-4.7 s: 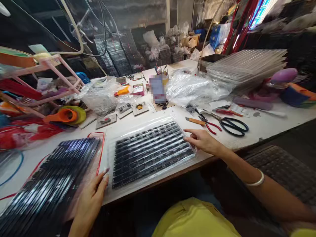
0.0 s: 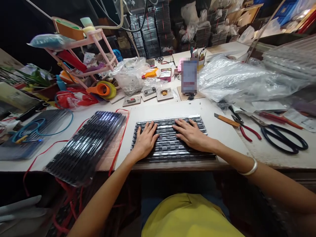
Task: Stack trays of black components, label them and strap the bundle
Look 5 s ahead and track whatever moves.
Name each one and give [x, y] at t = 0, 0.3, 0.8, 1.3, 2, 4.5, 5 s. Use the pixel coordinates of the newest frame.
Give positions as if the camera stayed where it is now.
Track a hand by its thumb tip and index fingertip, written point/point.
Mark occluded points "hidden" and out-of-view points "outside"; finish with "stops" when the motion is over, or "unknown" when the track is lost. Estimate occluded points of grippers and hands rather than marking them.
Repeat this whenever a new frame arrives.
clear tray of black components: [171, 139] [171, 141] [169, 143] [169, 144] [170, 142] outside hidden
left hand: [157, 134]/[156, 125] [146, 139]/[143, 128] [142, 138]/[140, 129] [141, 138]/[140, 129] [142, 138]/[141, 128] [289, 208]/[282, 215] [254, 219]/[245, 223]
right hand: [177, 136]/[174, 126] [191, 143]/[187, 129] [196, 135]/[194, 126] [198, 125]/[197, 116] [202, 122]/[196, 116] unknown

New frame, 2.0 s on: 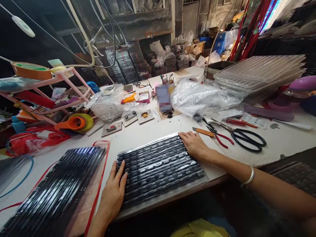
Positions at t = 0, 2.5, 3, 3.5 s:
clear tray of black components: [157, 169] outside hidden hidden
clear tray of black components: [57, 191] [57, 191] [57, 191] [51, 209]
clear ribbed plastic lid: [57, 190] [57, 190] [57, 190] [50, 207]
left hand: [125, 173]/[123, 161] [278, 204]/[277, 214] [256, 235]/outside outside

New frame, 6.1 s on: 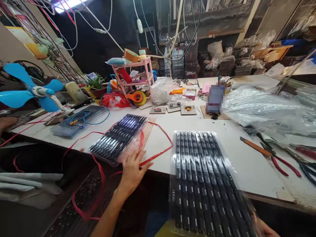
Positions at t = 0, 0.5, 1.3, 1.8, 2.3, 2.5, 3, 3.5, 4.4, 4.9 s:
clear ribbed plastic lid: hidden hidden [192, 149] [194, 147] [127, 136] [130, 133] stops
red plastic strap: [148, 160] [141, 156] [130, 150] stops

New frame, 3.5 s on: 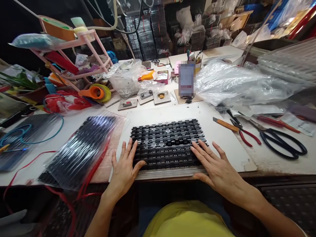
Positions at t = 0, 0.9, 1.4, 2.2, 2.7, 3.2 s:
clear tray of black components: [169, 145] [169, 145] [165, 146] [171, 165] [170, 160] [174, 156]
left hand: [142, 158]/[136, 141] [130, 164]/[128, 149] [130, 163]/[125, 149] [113, 185]/[115, 174] [121, 157]/[131, 150] unknown
right hand: [192, 171]/[189, 147] [181, 165]/[180, 146] [213, 151]/[207, 140] [232, 175]/[226, 160] [219, 139]/[203, 143] [226, 135]/[208, 130]

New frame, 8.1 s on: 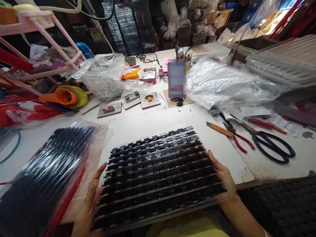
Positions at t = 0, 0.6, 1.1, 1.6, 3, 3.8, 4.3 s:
clear tray of black components: [157, 176] [158, 167] [155, 166] [155, 165] [160, 161] [156, 158] [155, 155]

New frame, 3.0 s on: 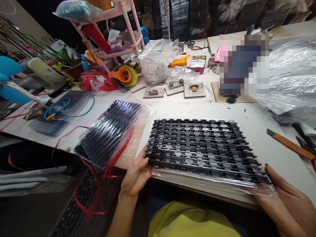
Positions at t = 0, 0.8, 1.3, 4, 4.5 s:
clear tray of black components: [200, 150] [197, 145] [197, 143] [203, 148] [204, 150]
left hand: [149, 157]/[147, 141] [146, 155]/[147, 140] [140, 155]/[144, 141] [144, 163]/[152, 153] [140, 160]/[150, 158]

